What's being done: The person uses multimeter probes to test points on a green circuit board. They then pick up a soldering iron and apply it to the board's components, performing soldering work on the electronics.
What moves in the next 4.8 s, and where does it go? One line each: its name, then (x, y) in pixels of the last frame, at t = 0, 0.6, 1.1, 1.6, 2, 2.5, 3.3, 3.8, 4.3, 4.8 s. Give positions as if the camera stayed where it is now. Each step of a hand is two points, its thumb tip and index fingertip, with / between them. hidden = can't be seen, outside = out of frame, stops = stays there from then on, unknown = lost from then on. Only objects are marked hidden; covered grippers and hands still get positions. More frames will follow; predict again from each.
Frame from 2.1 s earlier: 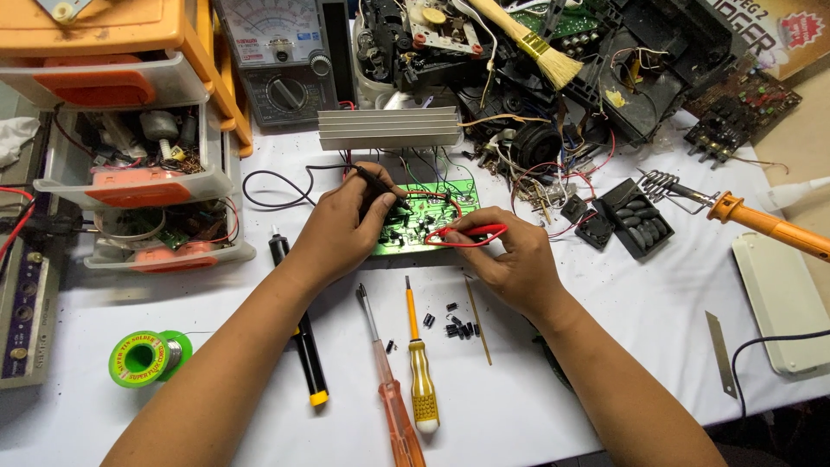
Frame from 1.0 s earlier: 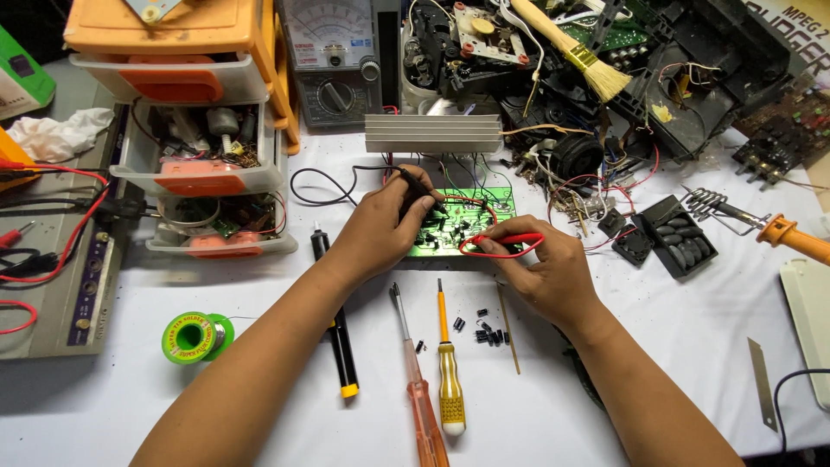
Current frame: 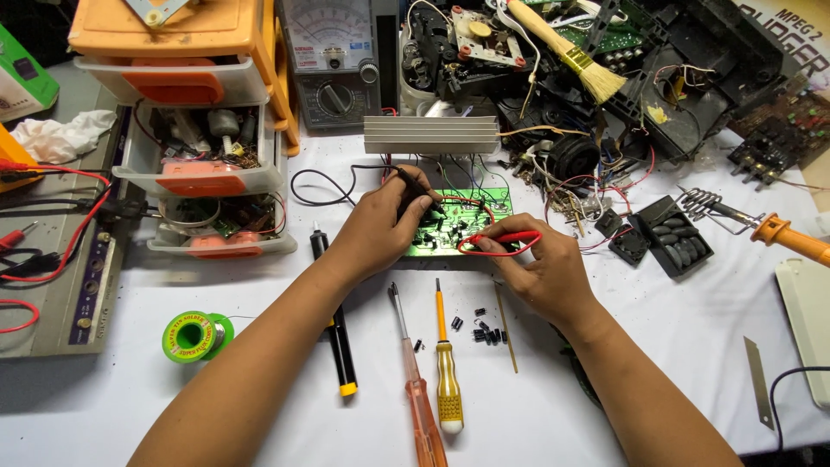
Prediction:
red multimeter probe: (510, 237) (518, 235) (512, 239) (512, 241) (510, 240) (508, 240) (508, 241) (509, 240) (637, 169) (605, 298)
right hand: (481, 242)/(488, 236) (485, 239)/(491, 234) (481, 244)/(488, 239) (479, 244)/(485, 240) (478, 243)/(485, 240) (478, 246)/(486, 240) (478, 247)/(484, 242) (478, 244)/(486, 238) (647, 158)/(634, 167) (597, 306)/(580, 292)

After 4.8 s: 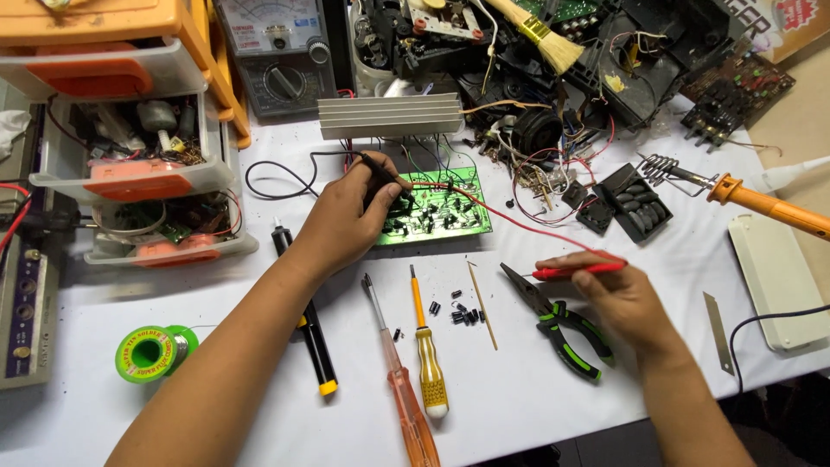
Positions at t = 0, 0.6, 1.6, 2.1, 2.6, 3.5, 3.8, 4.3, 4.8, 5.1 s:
red multimeter probe: (576, 270) (522, 296) (523, 176) (520, 178) (519, 178) (518, 177) (517, 179) (517, 180) (498, 187) (496, 188)
green and black pliers: (555, 319) (492, 333) (482, 332) stops
thin wooden stick: (482, 306) (470, 326) (461, 327) stops
right hand: (568, 278)/(552, 266) (526, 297)/(508, 280) (512, 174)/(512, 173) (508, 177)/(504, 178) (508, 178)/(506, 179) (500, 180)/(507, 179) (499, 181)/(507, 180) (496, 181)/(503, 179) (474, 191)/(480, 189) (469, 192)/(477, 190)

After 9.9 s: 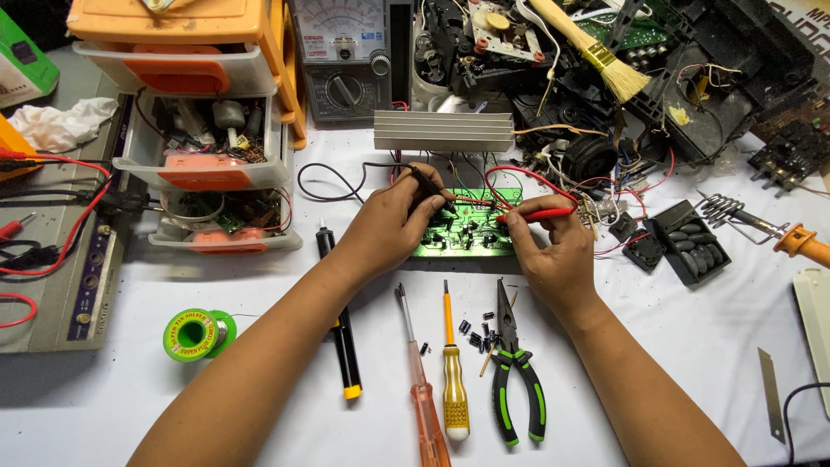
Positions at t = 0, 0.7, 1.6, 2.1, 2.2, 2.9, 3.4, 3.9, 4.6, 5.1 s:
red multimeter probe: (537, 215) (544, 211) (542, 220) (539, 221) (539, 220) (539, 220) (539, 219) (541, 218) (663, 126) (265, 148)
black multimeter probe: (429, 185) (427, 185) (427, 187) (427, 187) (427, 187) (429, 185) (427, 184) (427, 186) (374, 160) (260, 191)
left hand: (440, 197)/(443, 191) (439, 198)/(443, 191) (439, 196)/(442, 191) (439, 197)/(441, 193) (440, 197)/(442, 192) (440, 196)/(442, 190) (439, 196)/(442, 190) (439, 195)/(440, 188) (383, 196)/(370, 169) (256, 252)/(259, 229)
right hand: (512, 214)/(526, 213) (519, 211)/(528, 209) (520, 220)/(525, 221) (520, 220)/(525, 220) (520, 220)/(524, 221) (518, 219)/(523, 220) (517, 218)/(522, 220) (518, 215)/(525, 216) (633, 131)/(634, 85) (257, 154)/(235, 134)

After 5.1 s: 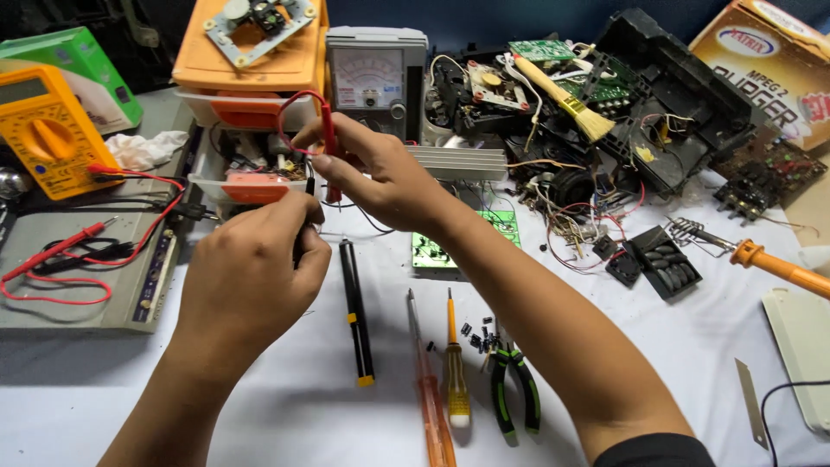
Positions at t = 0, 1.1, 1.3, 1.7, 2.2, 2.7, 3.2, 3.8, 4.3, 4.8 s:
red multimeter probe: (329, 153) (344, 171) (341, 165) (348, 201) stops
black multimeter probe: (310, 195) (362, 201) (367, 201) (377, 201) stops
small black capacitor: hidden hidden hidden hidden hidden hidden hidden hidden (475, 317) (462, 290)
left hand: (307, 237)/(311, 219) (366, 243)/(360, 228) (364, 273)/(359, 249) (329, 353)/(333, 319) (350, 395)/(356, 367) (340, 375)/(345, 346) (427, 288)/(437, 262) (433, 274)/(446, 256) (429, 265)/(441, 252) (457, 290)/(469, 292)
right hand: (320, 160)/(303, 147) (374, 199)/(353, 178) (364, 207)/(349, 176) (426, 149)/(437, 139) (339, 169)/(341, 171) (377, 194)/(364, 163) (489, 301)/(478, 289) (483, 336)/(487, 336) (473, 318)/(475, 311) (469, 289)/(464, 276)

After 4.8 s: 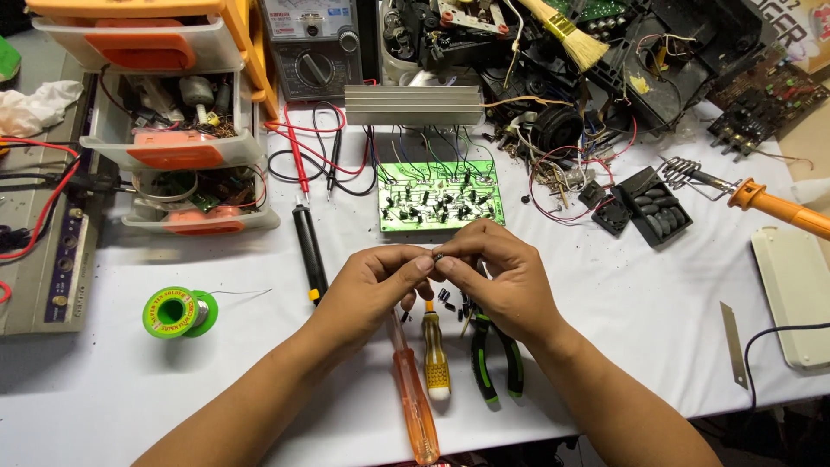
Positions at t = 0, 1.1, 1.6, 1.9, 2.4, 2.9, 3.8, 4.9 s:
orange soldering iron: (765, 202) (765, 202) (792, 217) (828, 216) (730, 177) (545, 237) (533, 240) (535, 243)
small black capacitor: (433, 261) (387, 223) (370, 213) (368, 212) (371, 216) (378, 219) stops
left hand: (428, 261)/(442, 261) (379, 227)/(385, 222) (363, 219)/(369, 214) (361, 218)/(366, 215) (363, 222)/(367, 223) (368, 220)/(374, 219) stops
right hand: (441, 261)/(435, 246) (724, 223)/(712, 247) (788, 201)/(780, 197) outside (714, 161)/(721, 155) (534, 238)/(530, 227) (522, 242)/(518, 233) (524, 244)/(523, 235)

